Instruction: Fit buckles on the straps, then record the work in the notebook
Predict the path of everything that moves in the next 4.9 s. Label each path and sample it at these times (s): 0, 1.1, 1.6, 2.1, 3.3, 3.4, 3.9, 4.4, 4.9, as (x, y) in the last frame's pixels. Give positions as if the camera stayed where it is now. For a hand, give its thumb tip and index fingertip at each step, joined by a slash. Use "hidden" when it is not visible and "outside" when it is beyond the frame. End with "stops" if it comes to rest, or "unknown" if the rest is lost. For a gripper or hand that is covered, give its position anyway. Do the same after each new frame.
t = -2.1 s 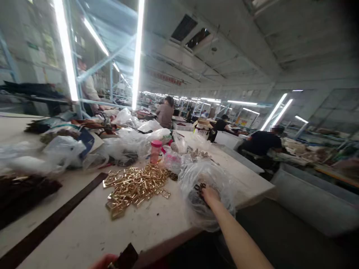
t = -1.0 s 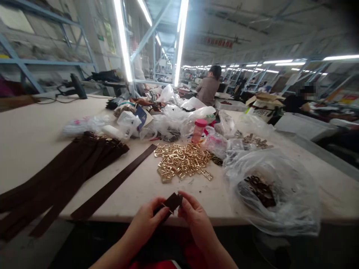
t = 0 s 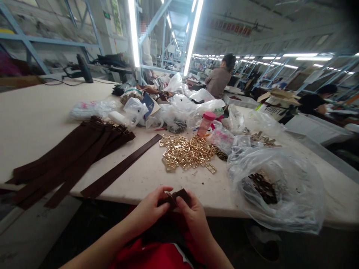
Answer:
brown leather strap: (171, 202) (167, 215) (170, 209) (171, 213) (171, 216) (171, 215) (146, 200) (100, 143) (101, 159)
gold metal buckle: (170, 197) (174, 203) (186, 205) (183, 206) (186, 217) (187, 211) (179, 189) hidden hidden
left hand: (169, 205)/(174, 191) (170, 206)/(170, 194) (170, 216)/(171, 216) (173, 216)/(170, 216) (175, 223)/(180, 216) (174, 222)/(178, 218) (142, 204)/(145, 204) (109, 148)/(110, 141) (102, 152)/(113, 148)
right hand: (181, 197)/(178, 199) (169, 214)/(170, 209) (175, 208)/(182, 203) (179, 211)/(178, 205) (175, 213)/(174, 212) (178, 210)/(174, 211) (172, 189)/(168, 182) (168, 182)/(167, 179) (168, 182)/(166, 180)

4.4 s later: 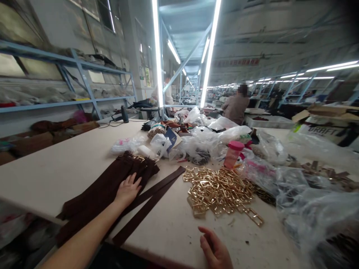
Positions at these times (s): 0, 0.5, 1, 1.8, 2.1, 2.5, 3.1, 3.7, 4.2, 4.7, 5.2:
brown leather strap: (135, 182) (127, 203) stops
brown leather strap: (149, 193) (149, 193) (155, 191) (190, 250) outside (215, 253) outside outside outside outside outside
small brown leather loop: hidden hidden hidden hidden hidden outside (311, 244) (235, 243) (235, 250) (235, 257) hidden
left hand: (140, 184)/(141, 176) (134, 188)/(143, 183) (155, 193)/(155, 188) outside/(175, 261) outside (240, 258)/(234, 259) (234, 265)/(232, 266) outside outside outside outside
right hand: (202, 238)/(199, 230) (202, 238)/(198, 232) (206, 242)/(202, 236) (243, 233)/(232, 234) (236, 235)/(234, 252) outside unknown

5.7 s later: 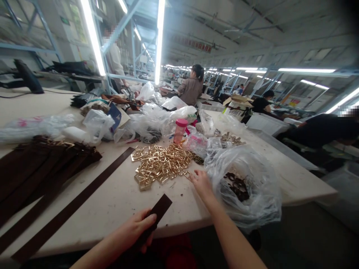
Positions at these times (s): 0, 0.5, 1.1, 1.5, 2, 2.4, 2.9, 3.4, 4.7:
brown leather strap: (151, 220) (138, 223) (132, 243) (135, 241) (141, 228) (135, 233) (137, 238) (138, 239) (144, 226)
gold metal buckle: (188, 176) (174, 190) (152, 217) (142, 230) (144, 223) (138, 230) (136, 237) (137, 237) (145, 225)
left hand: (159, 214)/(158, 221) (149, 215)/(149, 217) (141, 240)/(143, 244) (143, 239)/(146, 243) (146, 236)/(146, 240) (139, 240)/(141, 245) (142, 236)/(141, 245) (143, 236)/(143, 245) (149, 228)/(150, 211)
right hand: (191, 176)/(193, 174) (176, 186)/(173, 188) (147, 220)/(151, 202) (144, 227)/(147, 215) (147, 219)/(149, 215) (143, 227)/(145, 220) (153, 222)/(149, 221) (151, 223)/(148, 220) (153, 228)/(151, 231)

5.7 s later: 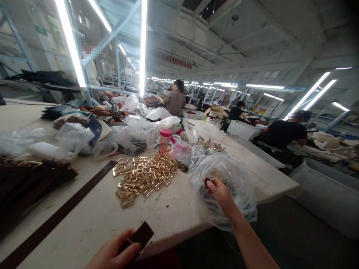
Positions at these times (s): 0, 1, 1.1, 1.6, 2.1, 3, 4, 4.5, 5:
brown leather strap: hidden (111, 256) (113, 255) (121, 251) (119, 258) outside outside outside outside
gold metal buckle: hidden (104, 264) (107, 263) (116, 257) (118, 259) (117, 266) (135, 248) (142, 251) (142, 250)
small brown leather loop: (206, 182) (125, 239) (127, 238) (134, 235) (129, 244) hidden hidden hidden hidden
right hand: (207, 181)/(205, 183) (123, 249)/(124, 233) (129, 244)/(127, 228) (137, 236)/(135, 226) (130, 238)/(132, 237) (121, 264)/(120, 256) (133, 250)/(125, 259) (128, 257)/(128, 257) (129, 257)/(129, 258)

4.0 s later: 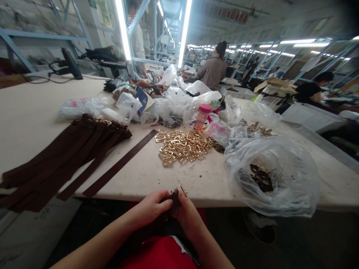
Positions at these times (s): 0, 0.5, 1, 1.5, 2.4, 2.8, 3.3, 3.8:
brown leather strap: (171, 203) (171, 209) (173, 207) (171, 211) (162, 220) (122, 165) (105, 158) (90, 151)
gold metal buckle: (182, 191) (188, 195) (188, 194) (189, 198) (181, 205) (153, 162) hidden hidden
left hand: (177, 203)/(176, 207) (172, 211)/(173, 211) (174, 206)/(170, 208) (175, 213)/(174, 213) (164, 217)/(162, 228) (116, 163)/(121, 164) (108, 150)/(103, 142) (84, 153)/(91, 140)

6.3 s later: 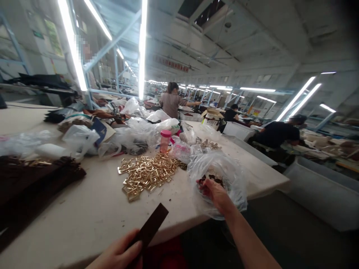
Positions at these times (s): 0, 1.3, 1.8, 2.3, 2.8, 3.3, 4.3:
brown leather strap: hidden (133, 238) (133, 242) (132, 218) (127, 218) (123, 238) (126, 235)
gold metal buckle: hidden hidden hidden hidden (161, 184) (143, 209) (126, 244)
small brown leather loop: (202, 182) (150, 216) (151, 220) hidden hidden hidden hidden
right hand: (205, 179)/(202, 186) (152, 217)/(148, 213) (149, 224)/(148, 220) (164, 183)/(161, 183) (161, 184)/(160, 187) (140, 217)/(146, 209) (132, 236)/(134, 229)

